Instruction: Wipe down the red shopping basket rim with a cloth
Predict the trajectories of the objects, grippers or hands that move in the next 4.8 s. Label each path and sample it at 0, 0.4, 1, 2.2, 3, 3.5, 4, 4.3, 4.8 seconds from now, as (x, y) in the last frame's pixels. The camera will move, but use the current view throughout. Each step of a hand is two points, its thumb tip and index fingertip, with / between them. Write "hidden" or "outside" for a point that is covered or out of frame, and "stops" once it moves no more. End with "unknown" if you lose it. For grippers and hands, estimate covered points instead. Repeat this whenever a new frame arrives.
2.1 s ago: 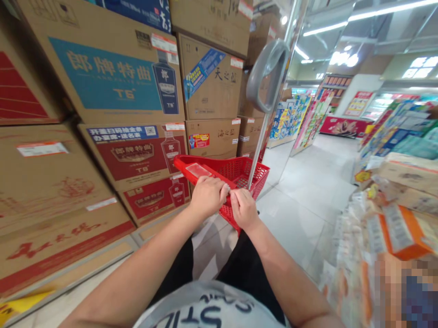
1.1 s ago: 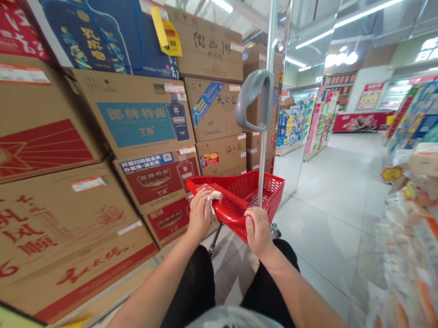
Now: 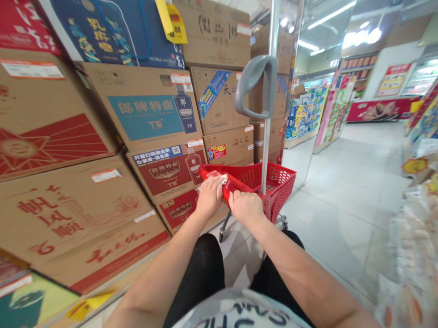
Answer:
red shopping basket cart: (253, 190) (255, 188) (256, 188) (249, 184) (246, 193) (239, 188) stops
small white cloth: (223, 179) (231, 186) (235, 186) (217, 175) (206, 201) (217, 182) (221, 174) (216, 173) (222, 194)
left hand: (223, 187)/(228, 180) (229, 191)/(236, 186) (231, 192)/(236, 186) (215, 177)/(223, 177) (220, 177)/(223, 178) (219, 172)/(222, 174) (221, 179)/(222, 172) (216, 173)/(221, 173) (222, 181)/(227, 172)
right hand: (232, 194)/(237, 199) (233, 192)/(236, 195) (235, 192)/(238, 195) (218, 189)/(220, 187) (219, 206)/(230, 201) unknown

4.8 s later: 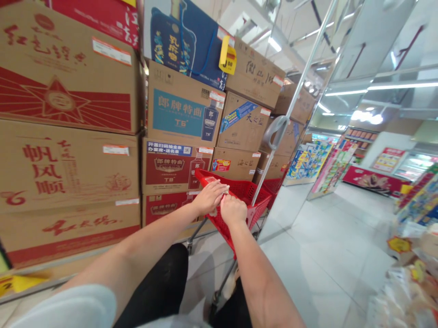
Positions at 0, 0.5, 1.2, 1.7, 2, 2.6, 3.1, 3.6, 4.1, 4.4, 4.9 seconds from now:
small white cloth: (216, 206) (216, 193) (226, 191) (227, 203) (226, 212) (233, 199) (223, 208) (220, 214) hidden hidden hidden
left hand: (221, 193)/(228, 187) (218, 189)/(223, 183) (224, 195)/(230, 188) (230, 198)/(236, 191) (230, 202)/(237, 195) (232, 203)/(238, 196) (229, 192)/(233, 188) (230, 184)/(231, 182) (226, 188)/(229, 185) stops
right hand: (226, 198)/(228, 201) (227, 198)/(229, 201) (229, 198)/(232, 200) (237, 202)/(240, 205) (238, 203)/(241, 206) (238, 204)/(241, 206) (237, 202)/(240, 205) (227, 208)/(230, 195) (228, 207)/(229, 193) (231, 209)/(230, 195) (233, 213)/(232, 198)

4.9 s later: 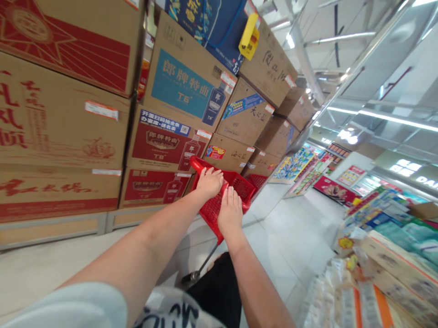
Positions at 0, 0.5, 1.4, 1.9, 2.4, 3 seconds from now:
red shopping basket cart: (224, 195) (224, 194) (229, 200) (227, 204) stops
left hand: (222, 177)/(223, 175) (221, 175)/(222, 173) (234, 185)/(230, 189) (231, 185)/(226, 189) stops
right hand: (225, 201)/(225, 187) (228, 206)/(229, 189) (235, 211)/(237, 194) (230, 212)/(233, 192) (231, 211)/(230, 195) (234, 212)/(234, 196)

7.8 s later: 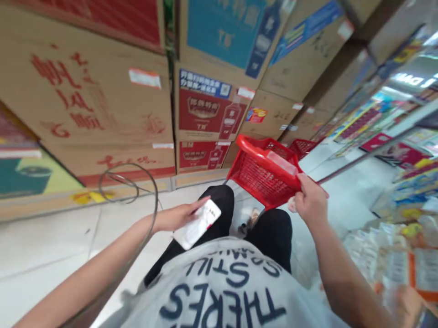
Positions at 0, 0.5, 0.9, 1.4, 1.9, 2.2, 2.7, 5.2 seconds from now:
red shopping basket cart: (270, 171) (297, 162) (302, 165) (320, 172) (301, 171) (304, 174) (303, 174) (357, 177)
small white cloth: (293, 204) (299, 205) (305, 205) (312, 206) (308, 200) (305, 196) (302, 198) (402, 208)
white power bank with cable: (198, 223) (221, 226) (238, 229) (258, 232) stops
right hand: (301, 192)/(298, 173) (298, 181)/(294, 165) (300, 183)/(296, 167) (316, 193)/(319, 172) (304, 184)/(308, 171) (314, 185)/(319, 172) (309, 190)/(314, 174) outside

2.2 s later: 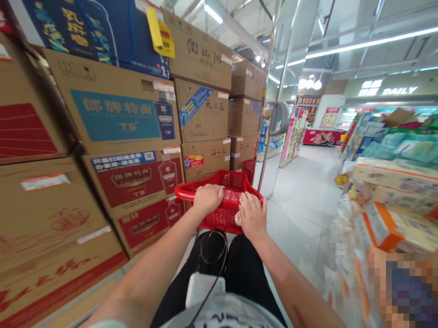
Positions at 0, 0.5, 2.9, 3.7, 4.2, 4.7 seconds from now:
red shopping basket cart: (222, 200) (221, 201) (220, 196) (221, 198) (222, 198) (245, 204)
small white cloth: (238, 218) (238, 221) (256, 203) (245, 201) (240, 202) hidden
left hand: (223, 188)/(223, 188) (224, 189)/(223, 189) (193, 165)/(195, 157) (209, 187)/(204, 192) (209, 188)/(207, 192) (239, 201)/(230, 201)
right hand: (241, 204)/(240, 191) (241, 210)/(237, 195) (259, 173)/(259, 165) (248, 193)/(245, 185) (240, 198)/(240, 198) (274, 205)/(271, 205)

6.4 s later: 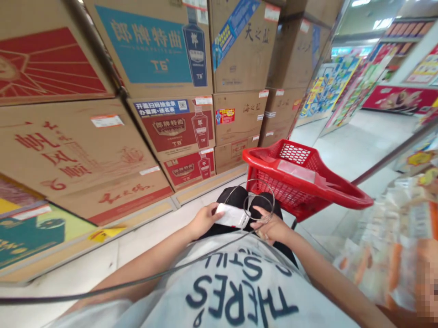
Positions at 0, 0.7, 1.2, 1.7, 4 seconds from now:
small white cloth: (264, 235) (260, 206) (256, 175) (244, 172) hidden
white power bank with cable: (231, 216) (214, 212) (214, 186) (203, 178) hidden
left hand: (227, 212)/(226, 211) (209, 236)/(214, 198) (170, 158)/(202, 159) (167, 157)/(203, 159) (179, 277)/(185, 251)
right hand: (251, 221)/(252, 215) (230, 206)/(221, 199) (248, 188)/(243, 178) (234, 182)/(229, 178) (180, 268)/(192, 254)

